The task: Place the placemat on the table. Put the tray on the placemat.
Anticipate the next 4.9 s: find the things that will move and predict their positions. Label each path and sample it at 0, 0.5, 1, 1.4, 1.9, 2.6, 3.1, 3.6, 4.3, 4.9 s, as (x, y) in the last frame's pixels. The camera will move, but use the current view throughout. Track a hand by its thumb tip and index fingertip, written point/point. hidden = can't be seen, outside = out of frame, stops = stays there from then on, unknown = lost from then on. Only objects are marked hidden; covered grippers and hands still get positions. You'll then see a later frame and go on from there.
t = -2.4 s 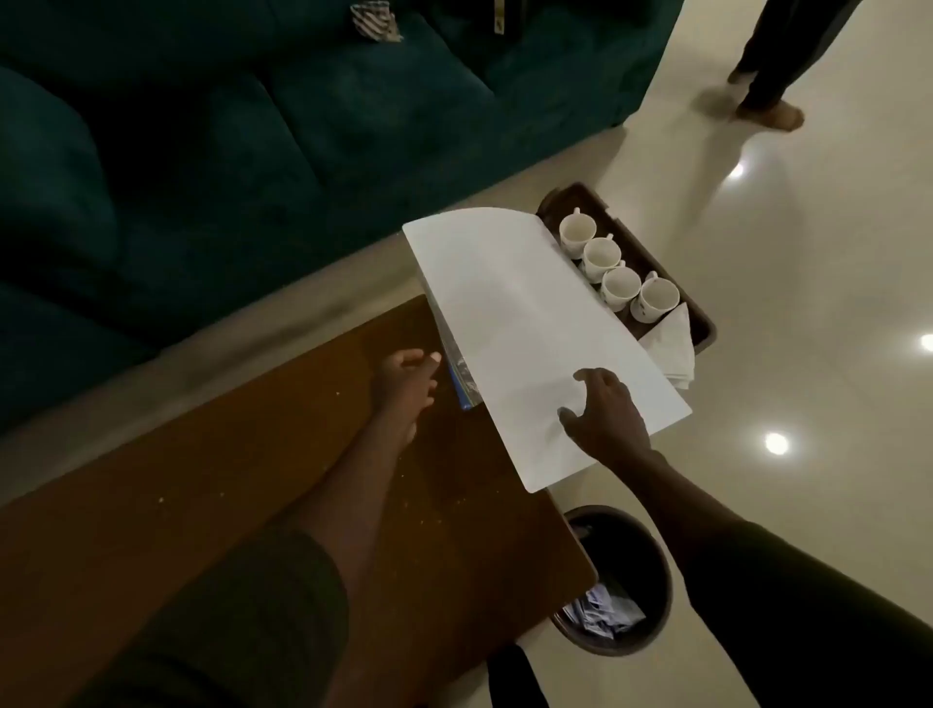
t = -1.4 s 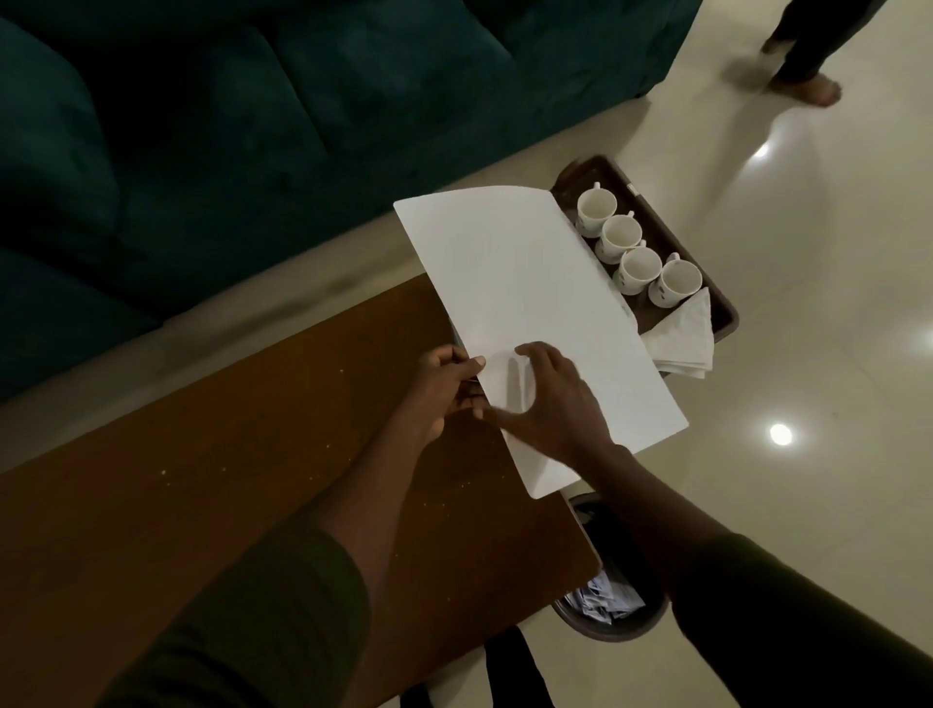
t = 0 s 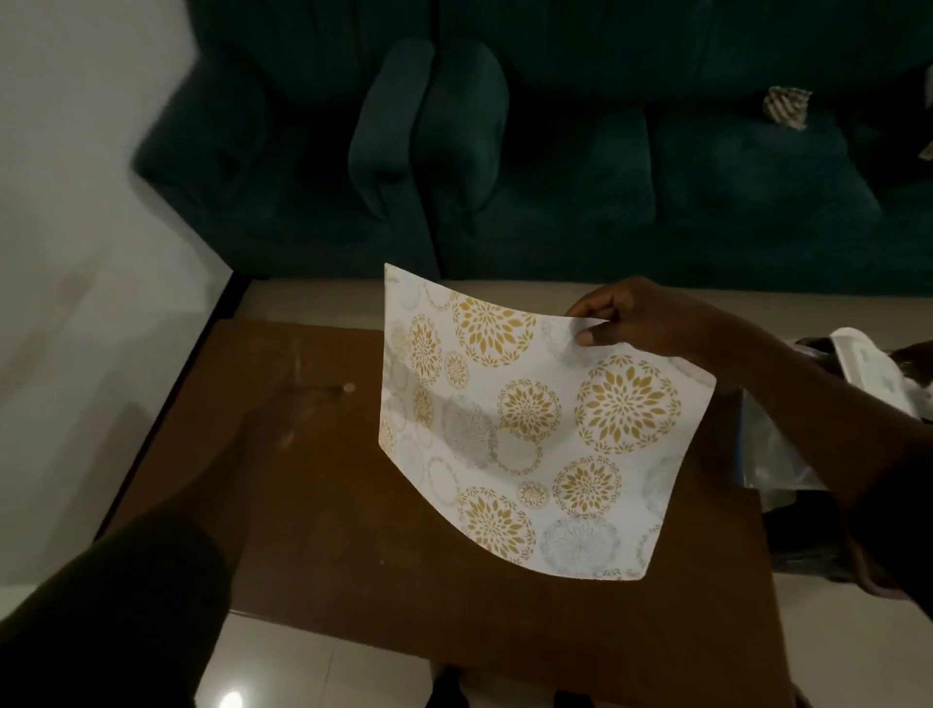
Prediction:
white floral placemat: (528, 431) (467, 444) (416, 467) (422, 464) (430, 471) (442, 486) stops
oval leaf-patterned tray: hidden hidden hidden hidden hidden hidden (892, 425) (916, 417) (920, 397) outside
right hand: (576, 343)/(556, 322) (511, 352)/(500, 340) (507, 396)/(499, 392) (469, 456)/(483, 424) (471, 474)/(488, 441) (502, 456)/(516, 429) (799, 456)/(817, 438) (885, 475)/(904, 484) (914, 477)/outside outside

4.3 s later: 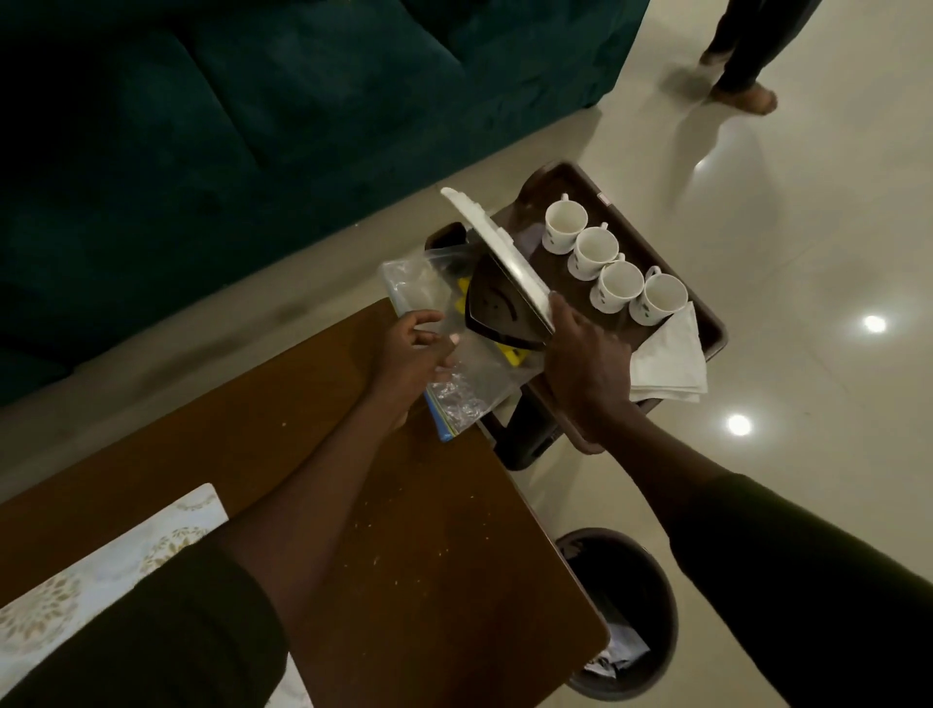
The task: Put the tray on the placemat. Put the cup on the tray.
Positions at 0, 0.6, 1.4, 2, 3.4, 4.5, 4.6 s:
oval leaf-patterned tray: (510, 263) (481, 194) outside outside outside hidden hidden
left hand: (453, 338)/(441, 315) (326, 310)/(257, 261) outside outside outside (282, 489)/(273, 466) (334, 451)/(327, 428)
right hand: (555, 341)/(556, 293) (576, 213)/(570, 172) (30, 643)/(47, 620) outside outside (421, 429)/(419, 411) (471, 405)/(469, 385)

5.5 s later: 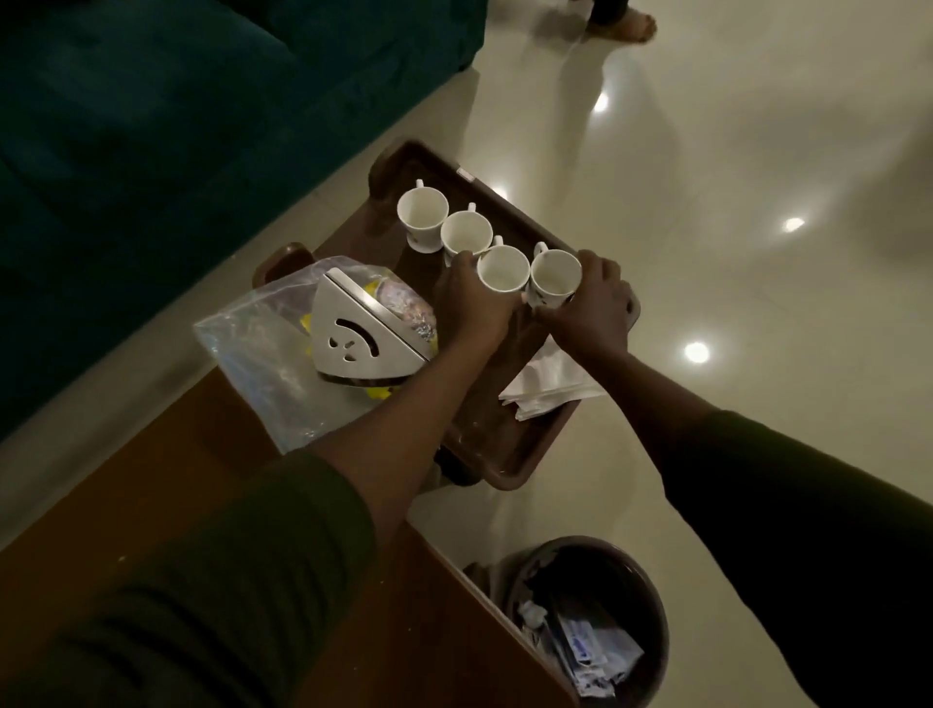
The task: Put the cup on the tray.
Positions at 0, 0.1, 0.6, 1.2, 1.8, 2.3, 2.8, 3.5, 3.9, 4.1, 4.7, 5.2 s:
white cup: (501, 272) (504, 272) (510, 270) (350, 295) outside outside outside outside outside outside outside outside
white cup: (554, 276) (554, 277) (565, 271) (504, 251) outside outside outside outside outside outside outside outside
left hand: (523, 286)/(485, 257) (527, 284)/(484, 249) (532, 280)/(488, 254) (403, 308)/(339, 282) outside outside outside outside outside outside outside outside
right hand: (530, 293)/(577, 257) (529, 292)/(576, 255) (537, 280)/(578, 257) (476, 257)/(531, 231) outside outside outside outside outside outside outside outside

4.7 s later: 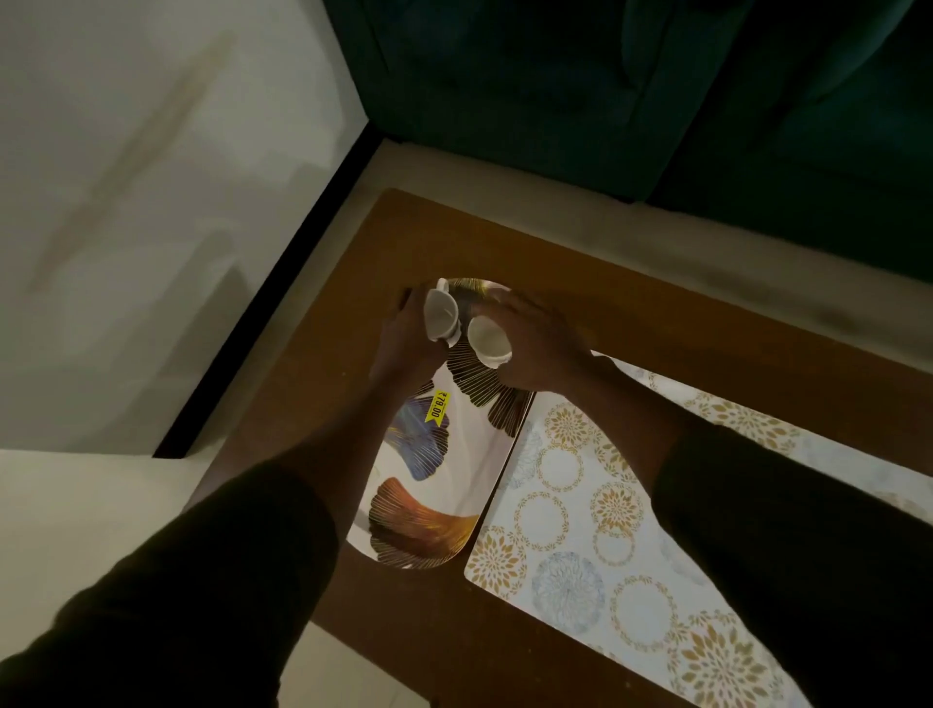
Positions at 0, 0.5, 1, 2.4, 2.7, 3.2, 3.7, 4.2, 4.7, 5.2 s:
left hand: (454, 335)/(435, 287) (444, 337)/(456, 300) (424, 337)/(460, 295) (924, 386)/outside outside outside outside outside outside outside
right hand: (495, 372)/(474, 302) (469, 345)/(498, 298) (499, 342)/(500, 302) outside outside outside outside outside outside outside

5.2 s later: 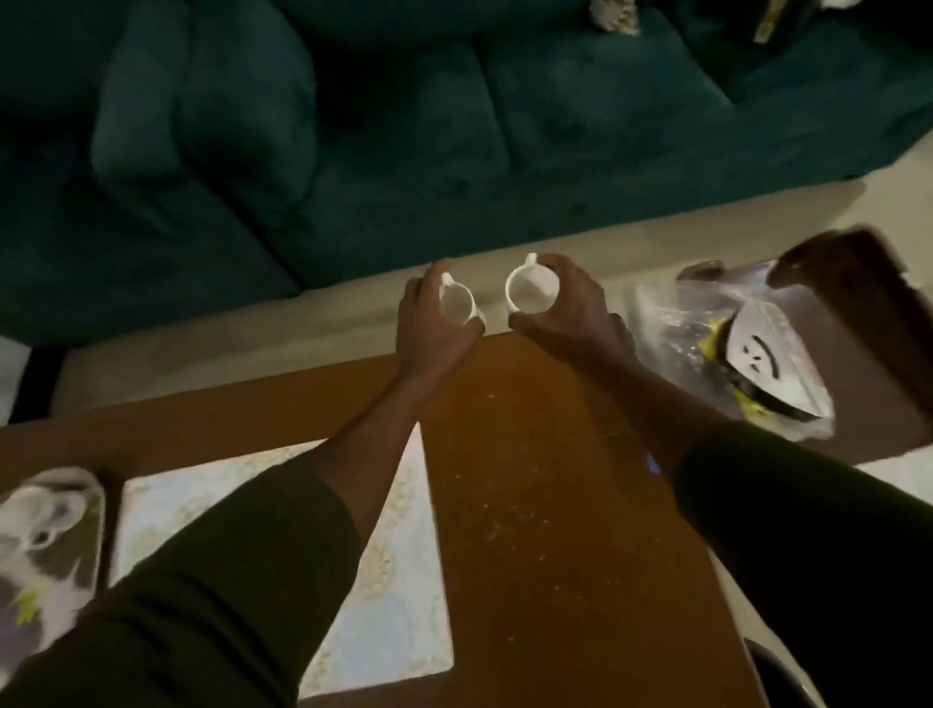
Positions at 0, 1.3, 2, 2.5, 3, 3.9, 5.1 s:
white cup: (456, 304) outside outside outside outside outside outside
white cup: (532, 289) (11, 602) (18, 583) outside (15, 592) (5, 576) (10, 579)
left hand: (483, 316)/(445, 259) outside outside outside outside outside (95, 518)/(93, 490)
right hand: (507, 316)/(536, 264) (7, 638)/outside outside/(5, 556) (7, 618)/outside (23, 611)/outside outside/(6, 546) (160, 482)/(191, 458)

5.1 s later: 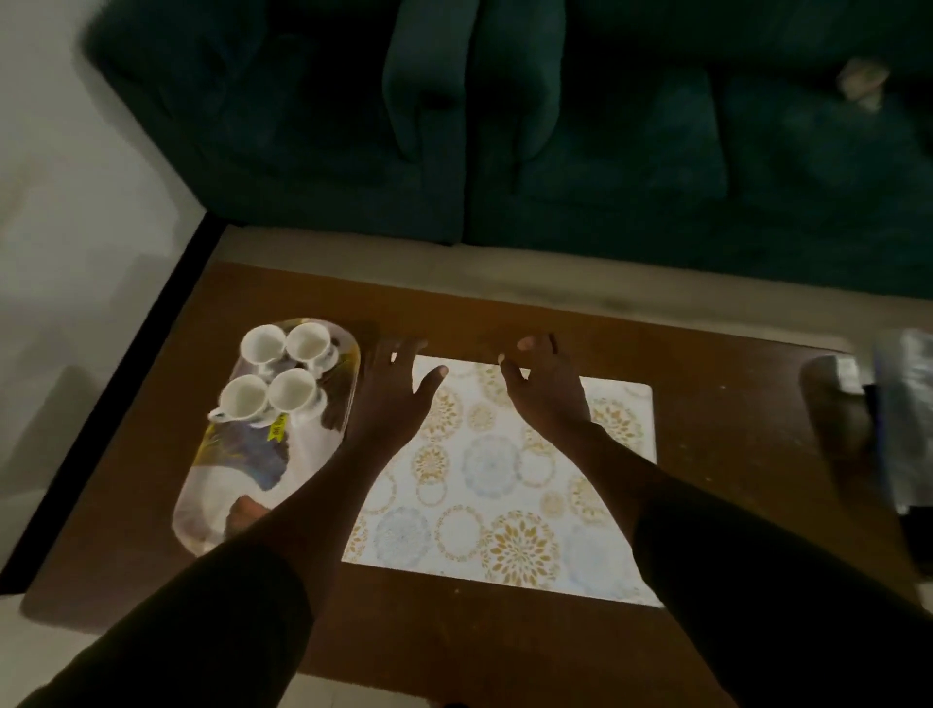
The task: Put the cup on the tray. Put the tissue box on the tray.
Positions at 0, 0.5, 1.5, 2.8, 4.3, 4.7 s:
steel smiley tissue holder: hidden outside outside outside (374, 429) (359, 429)
left hand: (440, 366)/(423, 343) (676, 377)/(653, 349) outside outside (371, 441)/(358, 414) (357, 445)/(339, 426)
right hand: (504, 355)/(520, 345) (756, 377)/(761, 367) outside outside (415, 436)/(411, 386) (391, 463)/(378, 407)

